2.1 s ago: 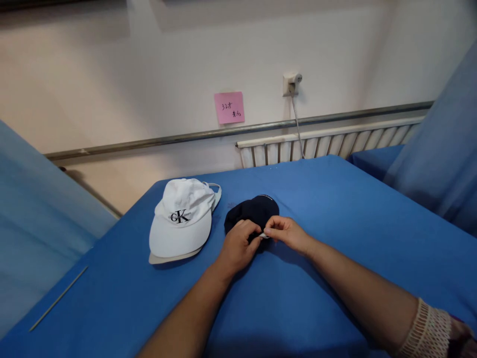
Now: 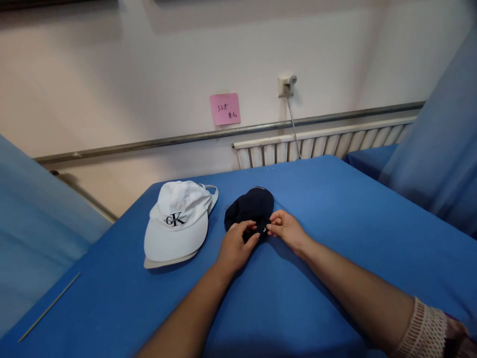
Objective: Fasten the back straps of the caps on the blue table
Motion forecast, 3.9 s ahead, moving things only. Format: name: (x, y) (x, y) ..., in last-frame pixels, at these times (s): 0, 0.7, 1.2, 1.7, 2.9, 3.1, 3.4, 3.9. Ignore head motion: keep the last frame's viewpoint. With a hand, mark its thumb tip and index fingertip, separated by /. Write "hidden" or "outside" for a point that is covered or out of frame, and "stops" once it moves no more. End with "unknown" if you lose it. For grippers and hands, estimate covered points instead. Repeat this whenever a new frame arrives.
left hand: (258, 236)/(257, 225) (259, 234)/(258, 241) (260, 236)/(257, 245) (259, 235)/(253, 244) (255, 228)/(256, 227) (256, 229)/(255, 229) (258, 231)/(256, 232) (261, 237)/(260, 236)
right hand: (266, 227)/(271, 221) (268, 226)/(269, 222) (266, 227)/(269, 224) (266, 232)/(263, 228) (268, 231)/(263, 223) (267, 236)/(258, 228) (266, 234)/(258, 236) (266, 234)/(263, 240)

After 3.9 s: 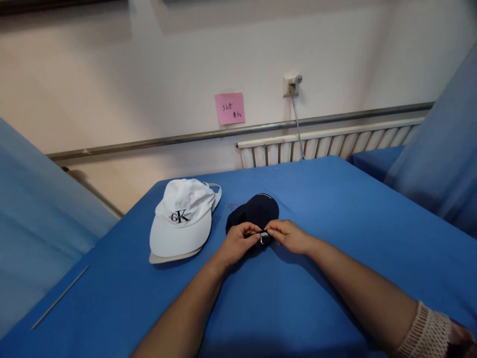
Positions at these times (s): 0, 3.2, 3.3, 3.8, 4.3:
right hand: (269, 233)/(265, 238) (267, 227)/(266, 231) (267, 226)/(265, 230) (270, 225)/(270, 223) (267, 229)/(267, 227)

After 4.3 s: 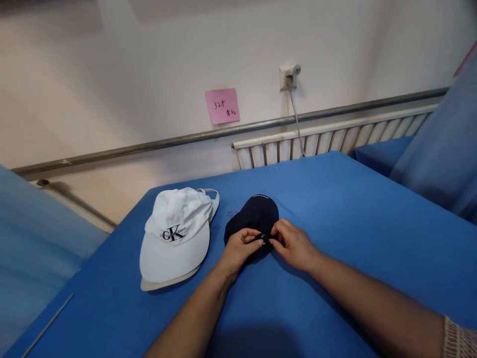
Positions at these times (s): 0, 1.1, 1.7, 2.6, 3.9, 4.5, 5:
navy baseball cap: (253, 222) (252, 222) (252, 221) (260, 219) (263, 224) stops
left hand: (266, 242)/(261, 237) (260, 236)/(258, 235) (265, 246)/(261, 236) (261, 256)/(268, 252) (253, 236)/(254, 232) (250, 244)/(251, 236) (250, 244)/(251, 247)
right hand: (273, 241)/(273, 238) (280, 236)/(277, 234) (274, 241)/(270, 237) (293, 237)/(284, 234) (287, 229)/(279, 228) (279, 240)/(278, 237) (283, 235)/(281, 236)

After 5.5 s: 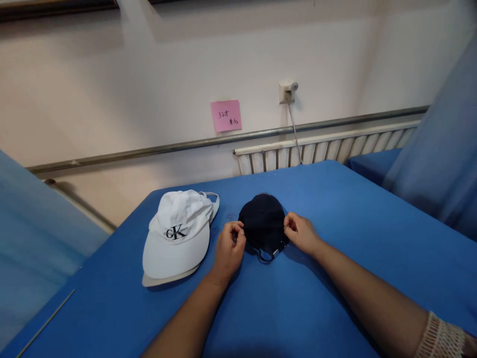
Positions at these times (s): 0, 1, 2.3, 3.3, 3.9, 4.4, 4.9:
navy baseball cap: (262, 224) (260, 229) (257, 276) (265, 225) (266, 231) (267, 231) (264, 238)
left hand: (241, 231)/(240, 233) (245, 232)/(246, 225) (237, 245)/(238, 231) (231, 225)/(228, 223) (226, 222)/(229, 219) (226, 220)/(226, 215) (232, 223)/(230, 217)
right hand: (287, 229)/(286, 227) (273, 244)/(275, 246) (274, 226)/(274, 223) (295, 217)/(292, 219) (295, 220)/(293, 219) (296, 218)/(294, 219) (291, 222)/(295, 227)

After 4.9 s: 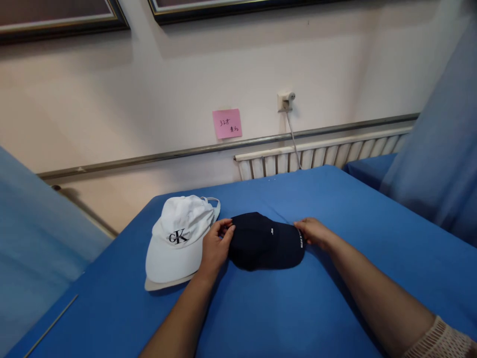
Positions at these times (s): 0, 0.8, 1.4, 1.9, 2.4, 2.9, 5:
navy baseball cap: (265, 242) (295, 186) (323, 172) (327, 176) stops
white CK baseball cap: (180, 238) (180, 238) (180, 238) (180, 238) (173, 239) (181, 232) (267, 217)
left hand: (234, 227)/(231, 221) (256, 244)/(260, 237) (256, 242)/(260, 242) (257, 248)/(263, 246) (210, 225)/(202, 215) (178, 223)/(178, 222) (289, 269)/(299, 261)
right hand: (291, 226)/(294, 230) (325, 193)/(324, 193) (346, 178)/(345, 181) (322, 204)/(323, 201) (263, 266)/(254, 259) (267, 256)/(261, 252) (292, 222)/(288, 218)

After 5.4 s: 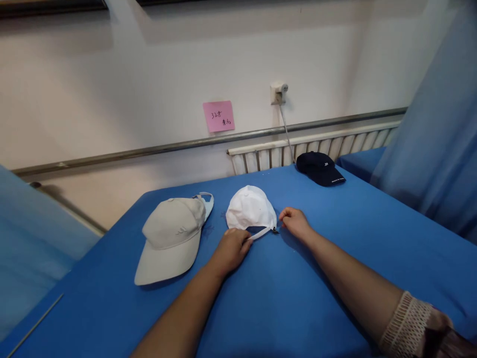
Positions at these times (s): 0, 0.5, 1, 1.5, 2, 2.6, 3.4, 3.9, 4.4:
left hand: (253, 241)/(253, 245) (248, 238)/(253, 238) (255, 242)/(258, 239) (263, 252)/(265, 251) (257, 240)/(259, 242) stops
right hand: (283, 221)/(279, 220) (268, 244)/(272, 232) (271, 228)/(273, 230) (267, 231)/(271, 230) (266, 233)/(268, 230) (265, 234)/(268, 232) (264, 239)/(266, 235) (264, 233)/(267, 231) (262, 236)/(264, 235)

